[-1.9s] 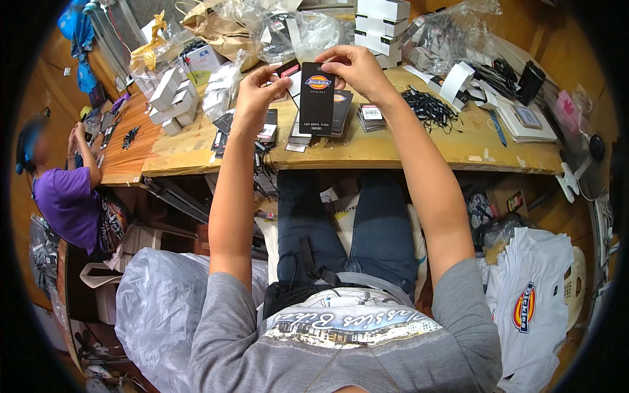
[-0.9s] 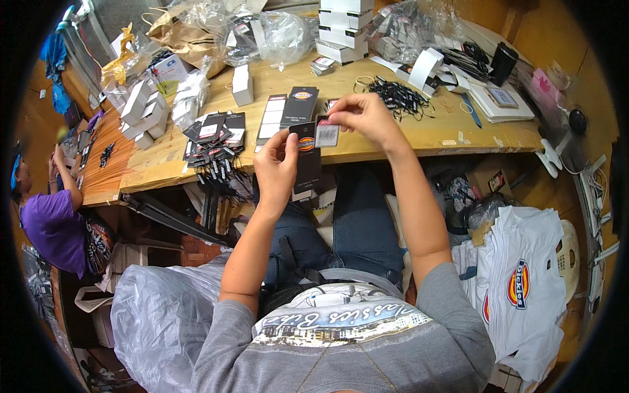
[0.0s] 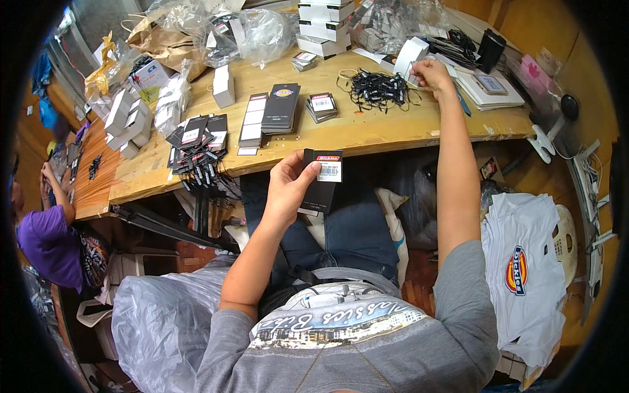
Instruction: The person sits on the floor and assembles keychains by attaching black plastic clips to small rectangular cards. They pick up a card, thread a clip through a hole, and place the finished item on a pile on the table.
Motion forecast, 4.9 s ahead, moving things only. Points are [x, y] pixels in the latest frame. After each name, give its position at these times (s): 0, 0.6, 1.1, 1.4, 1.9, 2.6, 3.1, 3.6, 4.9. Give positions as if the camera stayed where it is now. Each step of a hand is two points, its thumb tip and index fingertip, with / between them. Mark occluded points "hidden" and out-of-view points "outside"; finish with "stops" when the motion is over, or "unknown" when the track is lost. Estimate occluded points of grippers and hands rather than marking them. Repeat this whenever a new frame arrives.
black Dickies hang tag: [318, 185] [345, 177] [343, 189] [334, 206] [297, 186] hidden hidden hidden [325, 181]
long white label tag: [308, 211] [327, 207] [324, 216] hidden hidden hidden [252, 200] [265, 195] hidden
small barcode tag: [329, 169] [359, 161] [358, 176] [347, 198] [321, 179] hidden hidden hidden hidden
black string with plastic clip: [417, 86] [363, 115] [354, 154] [347, 176] [347, 206] [341, 209] hidden hidden hidden
left hand: [320, 163]/[321, 154] [347, 156]/[351, 148] [349, 171]/[349, 165] [336, 190]/[337, 179] [308, 179]/[296, 168] [308, 192]/[318, 179] [310, 197]/[321, 182] [311, 203]/[324, 184] [299, 205]/[313, 184]
right hand: [412, 66]/[414, 67] [371, 112]/[357, 100] [379, 120]/[370, 110] [404, 114]/[401, 105] [336, 179]/[339, 177] [333, 185]/[335, 187] [333, 184]/[336, 181] [326, 183]/[328, 181] [326, 193]/[333, 192]

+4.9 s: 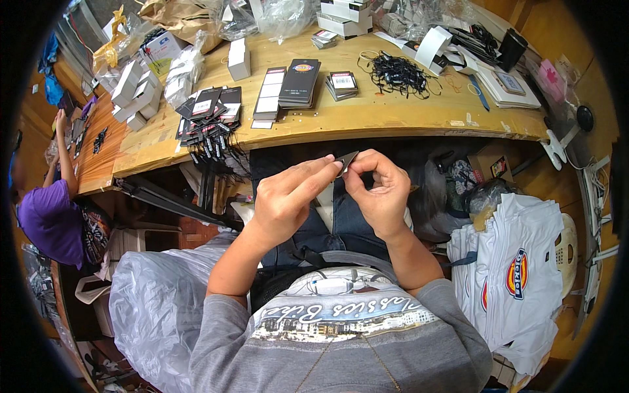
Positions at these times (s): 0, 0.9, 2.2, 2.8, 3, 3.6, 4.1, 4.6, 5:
black Dickies hang tag: [346, 160] [331, 169] [347, 167] [342, 172] [333, 173] [327, 180] [327, 181] [328, 198] [332, 193]
long white label tag: hidden [325, 173] [338, 170] [332, 173] [327, 172] [319, 178] [312, 183] [311, 193] [319, 211]
small barcode tag: hidden [328, 177] hidden hidden hidden hidden [331, 182] [327, 187] [324, 191]
black string with plastic clip: hidden hidden hidden hidden hidden hidden hidden [322, 179] [300, 177]
left hand: [316, 183]/[334, 162] [313, 174]/[321, 164] [317, 186]/[330, 176] [309, 194]/[324, 177] [309, 188]/[315, 176] [319, 182]/[319, 173] [324, 183]/[326, 162] [307, 159]/[308, 159] [266, 143]/[272, 136]
right hand: [345, 172]/[353, 172] [338, 176]/[350, 174] [344, 187]/[354, 185] [334, 182]/[344, 185] [325, 195]/[339, 185] [336, 187]/[339, 168] [341, 179]/[348, 170] [334, 192]/[339, 184] [332, 189]/[335, 163]

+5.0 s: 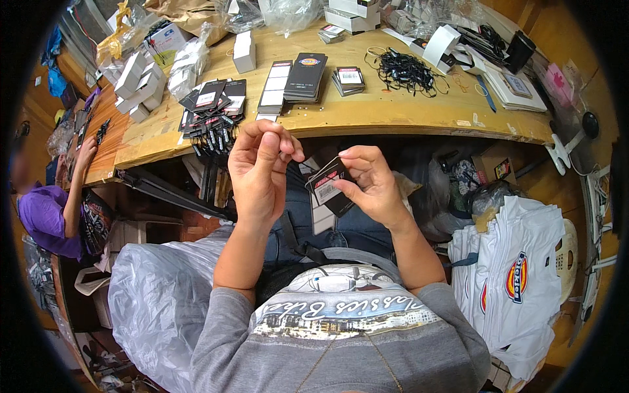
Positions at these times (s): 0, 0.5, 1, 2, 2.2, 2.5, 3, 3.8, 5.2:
black Dickies hang tag: [335, 190] [340, 170] [344, 190] [324, 182] [325, 183] [336, 212] [341, 202] [359, 169] [348, 192]
long white label tag: [321, 208] [323, 182] [338, 195] [332, 206] [331, 208] [329, 212] hidden hidden [343, 193]
small barcode tag: [327, 188] [334, 168] [340, 173] [352, 184] [352, 185] [350, 190] [346, 196] [364, 160] hidden
black string with plastic clip: [304, 173] [309, 158] [358, 168] [359, 170] [358, 174] [360, 174] [362, 174] [373, 125] [372, 159]
left hand: [269, 137]/[276, 131] [294, 146]/[299, 136] [332, 169]/[324, 146] [343, 176]/[334, 160] [344, 176]/[337, 161] [351, 173]/[338, 149] [357, 169]/[348, 151] [361, 136]/[368, 141] [362, 166]/[362, 167]
right hand: [335, 186]/[339, 159] [350, 175]/[360, 161] [366, 164]/[360, 157] [371, 162]/[365, 162] [366, 164]/[361, 165] [367, 165]/[361, 165] [369, 164]/[364, 165] [377, 111]/[381, 117] [378, 139]/[381, 144]

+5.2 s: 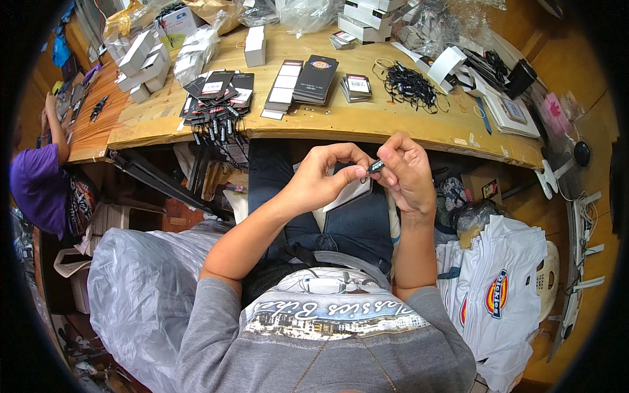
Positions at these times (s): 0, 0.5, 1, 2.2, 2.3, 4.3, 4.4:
black Dickies hang tag: [349, 196] [349, 199] [355, 190] [350, 201] [349, 201] [211, 81] [211, 82]
black string with plastic clip: [375, 166] [375, 165] [377, 167] [374, 169] [374, 169] [198, 122] [199, 122]
left hand: [366, 172]/[365, 173] [364, 173]/[363, 171] [359, 171]/[363, 164] [356, 176]/[360, 167] [355, 176]/[359, 168] [185, 113]/[199, 93] [184, 115]/[199, 95]
right hand: [384, 148]/[386, 153] [385, 149]/[387, 154] [386, 149]/[389, 156] [383, 152]/[389, 160] [382, 151]/[388, 160] [247, 184]/[242, 171] [253, 183]/[248, 170]

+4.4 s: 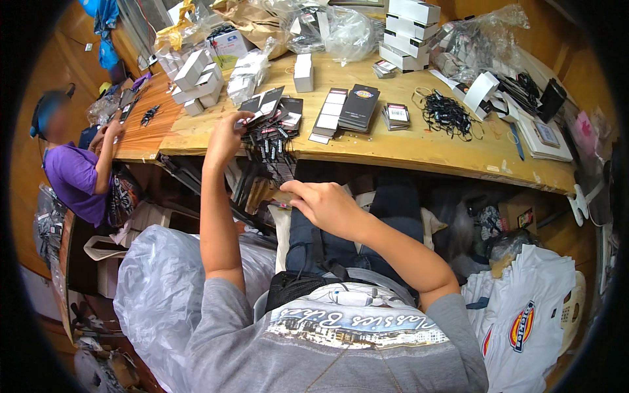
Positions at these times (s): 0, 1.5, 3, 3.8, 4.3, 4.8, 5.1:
black Dickies hang tag: [360, 106] [365, 114] [376, 172] [379, 178] [380, 177] [354, 165] [354, 173]
long white label tag: [331, 111] [350, 143] [365, 204] [363, 204] [378, 211] [363, 196] hidden
small barcode tag: [398, 114] [398, 114] [379, 169] [381, 174] [382, 170] [374, 167] [376, 174]
black string with plastic clip: hidden hidden hidden [479, 80] [496, 62] [393, 205] [397, 211]
left hand: [234, 133]/[249, 115] [354, 94]/[349, 92] [378, 159]/[369, 149] [379, 164]/[379, 154] [377, 160]/[379, 149] [371, 165]/[362, 156] [371, 176]/[366, 163]
right hand: [297, 199]/[293, 187] [388, 89]/[389, 84] [483, 123]/[484, 123] [499, 40]/[493, 37] [516, 27]/[513, 23] [427, 158]/[421, 150] [388, 179]/[386, 180]

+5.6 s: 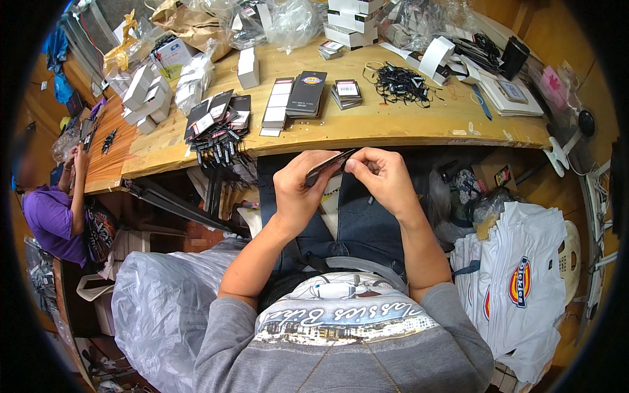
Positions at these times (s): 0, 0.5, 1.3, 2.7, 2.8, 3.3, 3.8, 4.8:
black Dickies hang tag: [322, 169] [317, 160] [333, 158] [312, 189] [310, 192] [320, 176] [319, 185] [319, 208]
long white label tag: hidden hidden [328, 165] [311, 196] [312, 198] [299, 168] [313, 194] [315, 213]
black string with plastic clip: [371, 199] hidden hidden hidden hidden hidden hidden [342, 179]
left hand: [335, 167]/[335, 154] [321, 162]/[323, 145] [315, 166]/[326, 153] [321, 172]/[320, 163] [318, 171]/[317, 165] [267, 148]/[263, 148] [313, 159]/[314, 154] [328, 184]/[321, 167]
right hand: [350, 163]/[348, 165] [353, 159]/[354, 162] [346, 165]/[351, 163] [340, 157]/[342, 156] [336, 160]/[338, 160] [334, 174]/[328, 166] [337, 153]/[335, 146] [352, 172]/[349, 168]

